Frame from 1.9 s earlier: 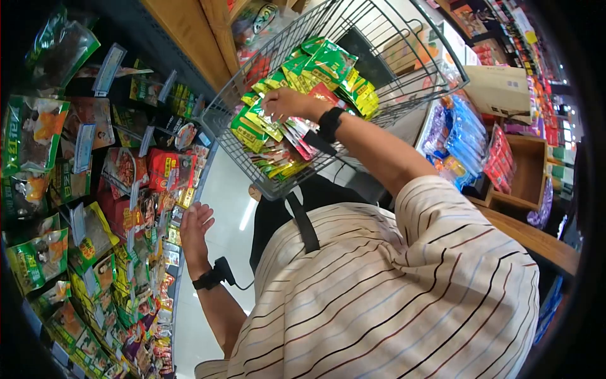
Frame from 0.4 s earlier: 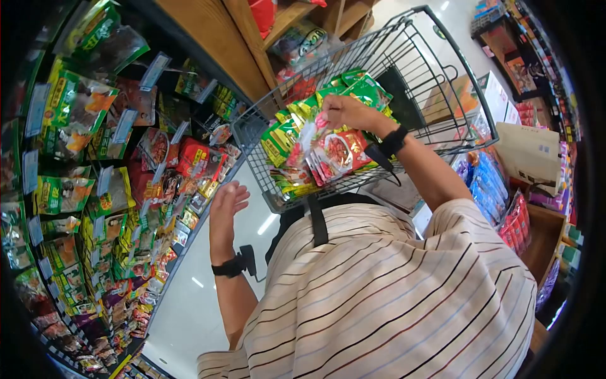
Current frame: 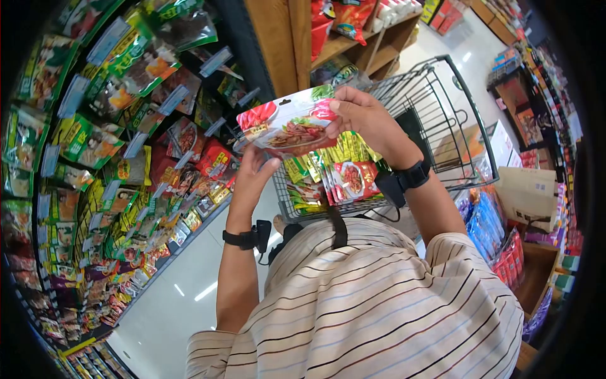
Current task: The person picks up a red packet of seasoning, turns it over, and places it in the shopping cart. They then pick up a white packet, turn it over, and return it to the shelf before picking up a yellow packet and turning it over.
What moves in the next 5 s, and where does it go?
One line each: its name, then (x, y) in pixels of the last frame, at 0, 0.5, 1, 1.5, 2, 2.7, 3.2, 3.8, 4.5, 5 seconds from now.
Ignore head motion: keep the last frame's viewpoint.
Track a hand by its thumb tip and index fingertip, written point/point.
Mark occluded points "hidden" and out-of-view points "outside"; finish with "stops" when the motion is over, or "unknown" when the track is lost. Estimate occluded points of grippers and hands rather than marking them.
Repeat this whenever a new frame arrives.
red and white seasoning packet: (288, 125) (264, 161) (229, 171) (207, 172) (198, 168) (159, 201) (156, 205) (152, 213) stops
left hand: (276, 159)/(265, 136) (239, 170)/(250, 162) (208, 178)/(219, 169) (188, 179)/(199, 170) (192, 178)/(202, 173) (166, 191)/(183, 173) (161, 192)/(184, 174) (159, 200)/(183, 182) stops
right hand: (335, 102)/(334, 107) (298, 116)/(297, 122) (261, 158)/(262, 158) (236, 163)/(235, 160) (217, 168)/(218, 166) (184, 227)/(185, 225) (190, 184)/(189, 187) (184, 180)/(185, 183) (166, 187)/(169, 188) (164, 194)/(168, 194)

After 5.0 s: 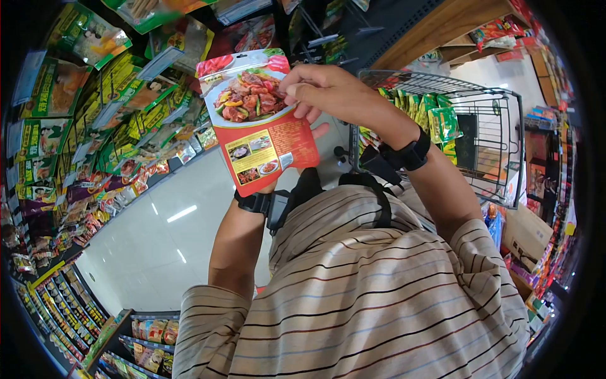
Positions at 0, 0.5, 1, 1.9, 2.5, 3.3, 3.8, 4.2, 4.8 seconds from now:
red and white seasoning packet: (258, 121) (281, 129) (288, 117) (270, 81) (268, 73) (261, 53) (258, 41) stops
left hand: (254, 103)/(293, 88) (272, 109)/(282, 110) (264, 116)/(271, 114) (254, 81)/(255, 81) (251, 74)/(256, 74) (249, 75)/(248, 60) (264, 89)/(269, 95) (301, 133)/(300, 136) (344, 150)/(339, 154)
right hand: (292, 90)/(284, 93) (265, 102)/(272, 87) (299, 98)/(296, 100) (292, 67)/(292, 70) (293, 58)/(290, 59) (315, 86)/(311, 82) (401, 103)/(393, 102) (420, 127)/(416, 127) (394, 136)/(392, 138)

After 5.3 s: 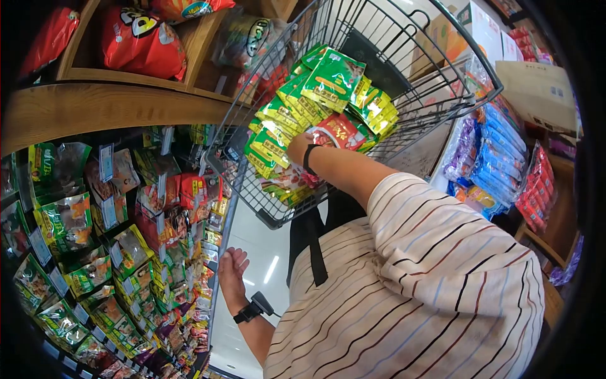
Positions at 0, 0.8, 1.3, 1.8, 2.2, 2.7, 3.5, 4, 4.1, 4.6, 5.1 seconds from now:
red and white seasoning packet: (301, 172) (309, 164) (219, 198) (188, 225) (179, 219) (179, 213) (176, 215) (182, 216) (183, 211) (172, 213) (155, 226)
left hand: (225, 254)/(233, 249) (239, 213)/(242, 205) (224, 202)/(227, 184) (162, 253)/(164, 221) (179, 257)/(187, 230) (211, 253)/(208, 232) (210, 255)/(203, 237) (208, 258)/(203, 240) (208, 255)/(205, 236) (203, 267)/(183, 252) (204, 248)/(174, 231)
right hand: (302, 157)/(303, 153) (301, 140)/(299, 137) (213, 173)/(201, 168) (210, 191)/(210, 181) (199, 194)/(196, 197) (198, 190)/(193, 193) (203, 200)/(197, 200) (207, 194)/(204, 198) (206, 195)/(202, 199) (200, 196)/(192, 196) (182, 249)/(184, 222)

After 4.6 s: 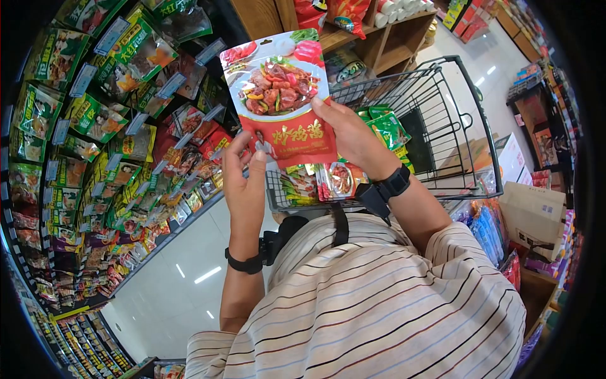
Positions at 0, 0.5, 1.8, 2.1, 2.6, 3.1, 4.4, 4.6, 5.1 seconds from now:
red and white seasoning packet: (279, 99) (261, 95) (242, 124) (242, 124) (243, 126) (240, 128) (217, 149) (208, 144) (205, 135)
left hand: (259, 153)/(246, 135) (277, 138)/(255, 117) (217, 149)/(250, 128) (216, 149)/(249, 128) (218, 148)/(250, 128) (218, 150)/(248, 130) (206, 164)/(219, 154) (214, 161)/(222, 156) (220, 162)/(204, 148)
right hand: (317, 99)/(299, 102) (285, 112)/(280, 111) (295, 136)/(298, 137) (296, 137)/(299, 137) (294, 136)/(298, 139) (292, 139)/(295, 140) (260, 140)/(261, 131) (221, 154)/(223, 140) (207, 141)/(210, 146)

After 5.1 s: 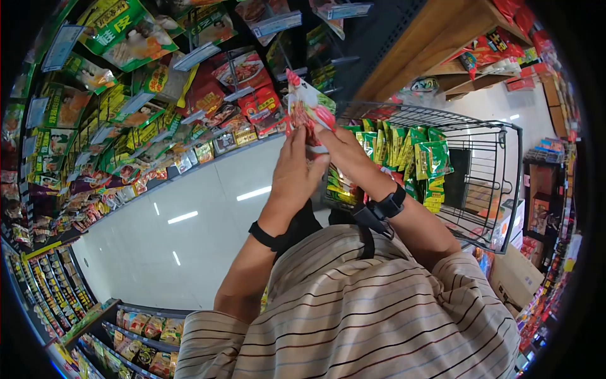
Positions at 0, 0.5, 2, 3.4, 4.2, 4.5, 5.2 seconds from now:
red and white seasoning packet: (309, 114) (272, 135) (245, 98) (242, 79) stops
red and white seasoning packet: hidden hidden hidden hidden hidden (369, 190) (414, 195)
left hand: (321, 158)/(298, 128) (246, 126)/(254, 122) (228, 103)/(231, 101) (233, 111)/(230, 104) (257, 190)/(257, 190) (271, 189)/(271, 190) (381, 183)/(372, 164)
right hand: (318, 128)/(309, 130) (289, 118)/(285, 128) (261, 89)/(263, 90) (324, 135)/(319, 141) (372, 185)/(364, 180) (372, 188)/(368, 184) (423, 185)/(420, 185)

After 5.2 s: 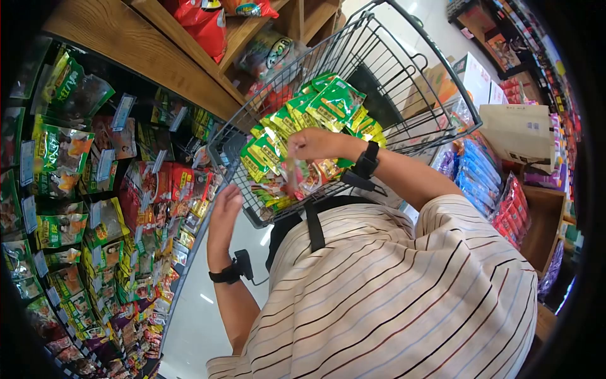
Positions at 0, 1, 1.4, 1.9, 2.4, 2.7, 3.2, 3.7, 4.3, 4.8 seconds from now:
red and white seasoning packet: (294, 173) (210, 203) (208, 180) (204, 178) (208, 162) (207, 162) (209, 170) (209, 169) (199, 178) (184, 213)
left hand: (239, 197)/(233, 185) (183, 221)/(193, 195) (203, 224)/(207, 201) (193, 220)/(197, 199) (202, 225)/(206, 207) (217, 225)/(220, 213) (217, 231)/(217, 219) (199, 238)/(198, 223) (224, 226)/(198, 205) (186, 233)/(187, 209)
right hand: (294, 158)/(295, 158) (228, 178)/(226, 184) (234, 152)/(226, 160) (231, 170)/(225, 175) (239, 150)/(228, 155) (243, 152)/(230, 157) (242, 156)/(230, 158) (243, 154)/(229, 159) (230, 184)/(220, 178) (227, 224)/(215, 207)

